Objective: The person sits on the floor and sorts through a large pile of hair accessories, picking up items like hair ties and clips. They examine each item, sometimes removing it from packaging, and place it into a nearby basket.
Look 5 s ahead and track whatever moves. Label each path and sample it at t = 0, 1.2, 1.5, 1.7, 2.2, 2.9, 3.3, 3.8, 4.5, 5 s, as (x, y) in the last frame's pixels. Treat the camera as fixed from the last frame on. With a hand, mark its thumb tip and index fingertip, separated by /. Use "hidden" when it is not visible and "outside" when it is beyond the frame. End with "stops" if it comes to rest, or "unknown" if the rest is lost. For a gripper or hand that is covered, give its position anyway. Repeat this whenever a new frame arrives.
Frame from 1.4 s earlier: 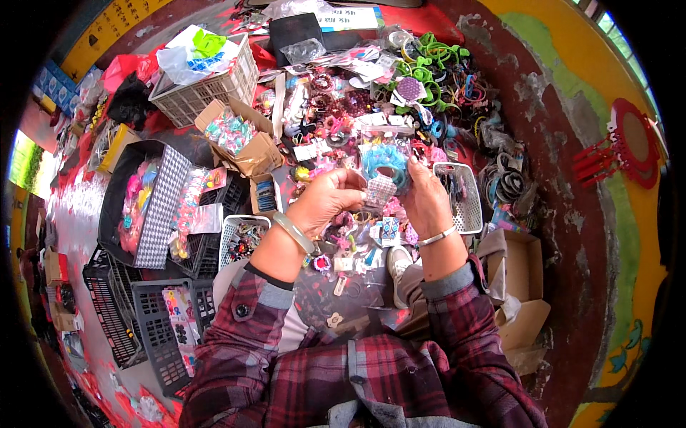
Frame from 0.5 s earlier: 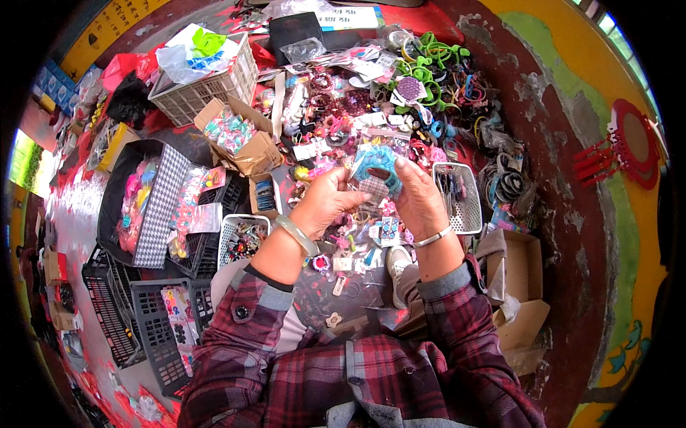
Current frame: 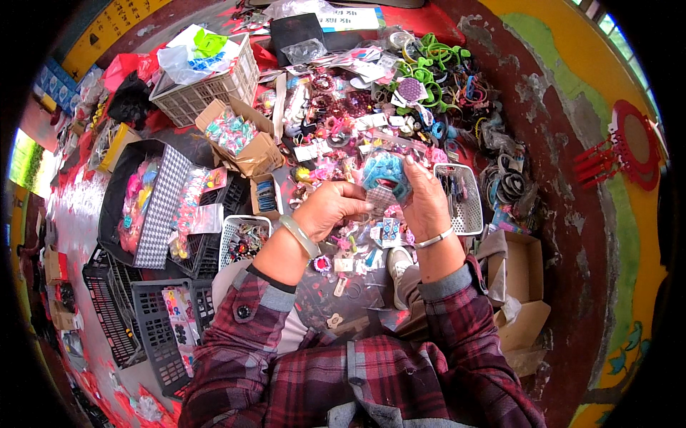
clear packet of blue hair ties: (384, 180) (372, 186) (373, 191) (371, 194) (374, 195) (375, 194) (367, 201) (361, 191) (353, 179) (363, 185)
left hand: (372, 204)/(373, 202) (355, 170)/(361, 167) (356, 170)/(363, 171) (357, 171)/(363, 177) (361, 173)/(367, 176) (356, 169)/(367, 168) (366, 182)/(378, 180) (369, 187)/(379, 184) (328, 160)/(340, 158) (335, 164)/(347, 161)
right hand: (410, 160)/(394, 155) (391, 169)/(381, 165) (393, 168)/(384, 169) (389, 171)/(382, 170) (390, 174)/(388, 169) (408, 162)/(400, 161) (377, 184)/(374, 175) (380, 188)/(379, 181) (457, 158)/(453, 155) (430, 173)/(434, 154)

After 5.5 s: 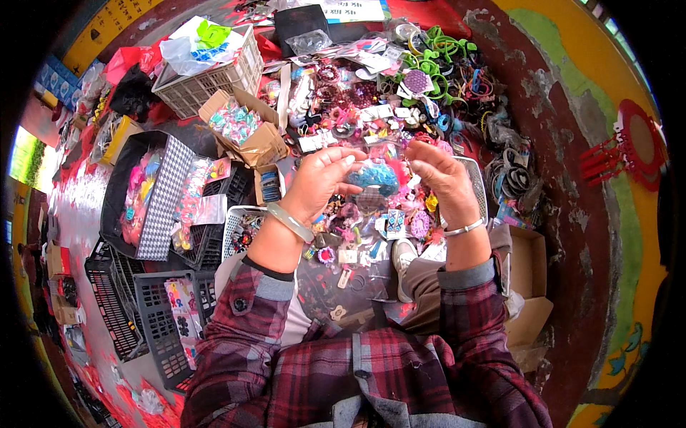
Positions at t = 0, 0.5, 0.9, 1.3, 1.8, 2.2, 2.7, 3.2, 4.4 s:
clear packet of blue hair ties: (374, 180) (376, 187) (379, 192) (382, 197) (382, 193) (380, 184) (380, 200) stops
left hand: (352, 159)/(364, 155) (357, 164)/(368, 158) (362, 170)/(371, 162) (353, 168)/(366, 163) (364, 170)/(371, 161) (361, 162)/(368, 151) (375, 183)/(378, 181) (363, 167)/(364, 168) (373, 175)/(379, 179)
right hand: (415, 162)/(413, 144) (401, 172)/(394, 167) (402, 173)/(396, 165) (407, 169)/(404, 166) (408, 168)/(410, 170) (431, 153)/(428, 150) (387, 189)/(391, 181) (408, 174)/(415, 175) (407, 164)/(402, 168)

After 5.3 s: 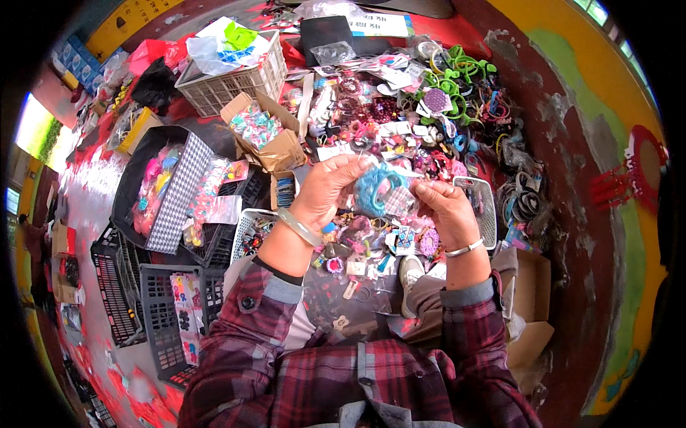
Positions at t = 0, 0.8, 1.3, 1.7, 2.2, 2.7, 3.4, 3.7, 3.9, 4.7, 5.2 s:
clear packet of blue hair ties: (382, 190) (386, 182) (144, 186) (124, 231) (161, 209) (158, 214) (153, 221) stops
left hand: (363, 160)/(374, 163) (358, 168)/(364, 166) (132, 198)/(138, 196) (116, 240)/(120, 239) (153, 216)/(154, 212) (164, 225)/(162, 228) (201, 222)/(202, 225) (246, 225)/(250, 227) (238, 221)/(240, 223) stops
right hand: (422, 186)/(413, 188) (429, 164)/(420, 165) (390, 163)/(385, 174) (376, 175)/(373, 183) (365, 187)/(362, 195) (371, 197)/(368, 205) (385, 248)/(387, 259) (378, 246)/(376, 255) (351, 243)/(349, 249) (249, 207)/(247, 210) (242, 206)/(244, 209)

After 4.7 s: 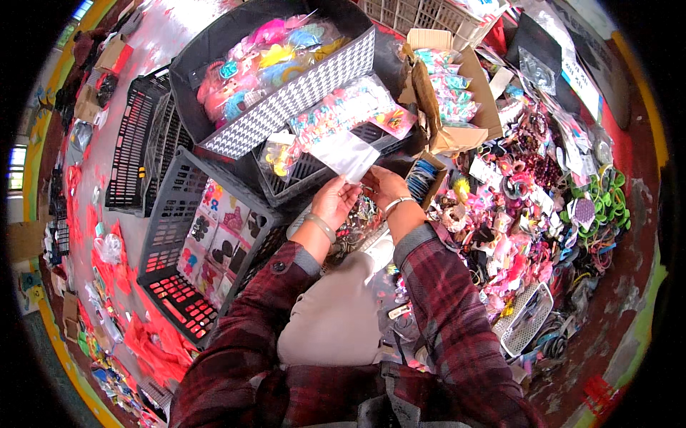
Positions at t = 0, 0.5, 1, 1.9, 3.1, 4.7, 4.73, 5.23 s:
empty clear plastic bag: (346, 156) (348, 156) (358, 162) (537, 363) (568, 363) (582, 341) (582, 341) (577, 338)
left hand: (343, 176)/(347, 178) (344, 173)/(347, 176) (345, 169)/(348, 170) (442, 229)/(442, 239) (585, 312)/(585, 316) (580, 293)/(580, 288) (581, 293)/(581, 288) (580, 288)/(577, 287)
right hand: (372, 167)/(367, 168) (367, 162)/(367, 166) (383, 181)/(385, 186) (542, 347)/(530, 345) (544, 347)/(536, 345) (483, 311)/(484, 311) (485, 313)/(485, 314) (481, 309)/(481, 307)

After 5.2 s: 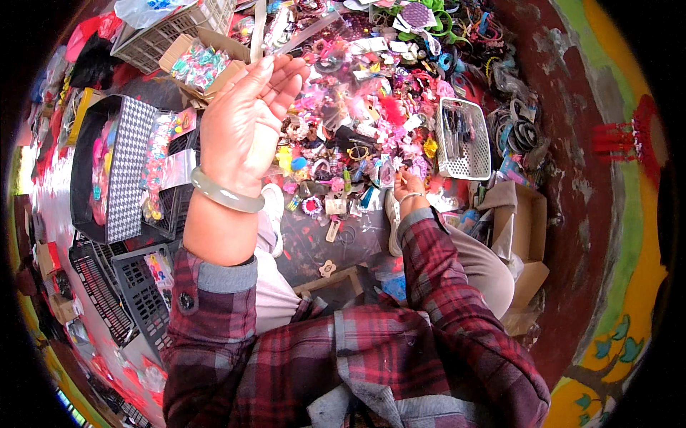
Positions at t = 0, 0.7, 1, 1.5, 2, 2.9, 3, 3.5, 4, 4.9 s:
empty clear plastic bag: (327, 77) (332, 78) (331, 78) (307, 82) (300, 85) (305, 86) (302, 87) (285, 91) (295, 90) (313, 89)
bunch of small pink hair clips: hidden hidden hidden hidden hidden (343, 169) (344, 167) (350, 165) (354, 164) (401, 136)
left hand: (261, 60)/(282, 60) (266, 62)/(286, 61) (264, 68)/(284, 62) (239, 81)/(262, 74) (238, 82)/(262, 72) (245, 81)/(266, 74) (242, 81)/(263, 74) (223, 92)/(246, 82) (232, 86)/(257, 80) (261, 77)/(280, 78)
right hand: (404, 168)/(404, 167) (435, 190)/(432, 190) (409, 199)/(414, 201) (367, 186)/(366, 178) (345, 186)/(347, 179) (345, 171)/(337, 163) (348, 167)/(339, 162) (336, 177)/(338, 170) (349, 161)/(349, 161) (421, 129)/(392, 57)

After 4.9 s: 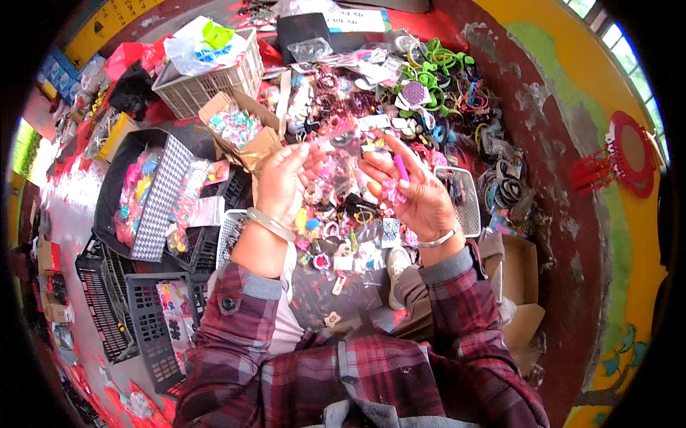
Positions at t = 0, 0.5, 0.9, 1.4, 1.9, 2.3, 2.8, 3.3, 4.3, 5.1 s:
empty clear plastic bag: (337, 158) (361, 177) (358, 172) (357, 182) (360, 185) (359, 181) (357, 178) (360, 176) (360, 168) (365, 181)
bunch of small pink hair clips: (393, 188) (399, 167) (388, 166) (369, 155) (377, 153) (370, 158) (363, 166) (362, 176) (422, 167) (409, 201)
left hand: (302, 146)/(314, 148) (345, 161)/(349, 139) (386, 182)/(388, 163) (362, 161)/(371, 152) (357, 155)/(373, 154) (346, 151)/(358, 148) (342, 154)/(351, 151) (353, 162)/(357, 164) (341, 155)/(348, 151) (366, 169)/(355, 152)
right hand: (404, 182)/(388, 138) (418, 151)/(406, 131) (422, 144)/(391, 132) (400, 159)/(391, 141) (404, 158)/(392, 147) (394, 166)/(386, 150) (396, 163)/(386, 139) (372, 177)/(367, 169) (431, 160)/(426, 151) (391, 177)/(386, 179)

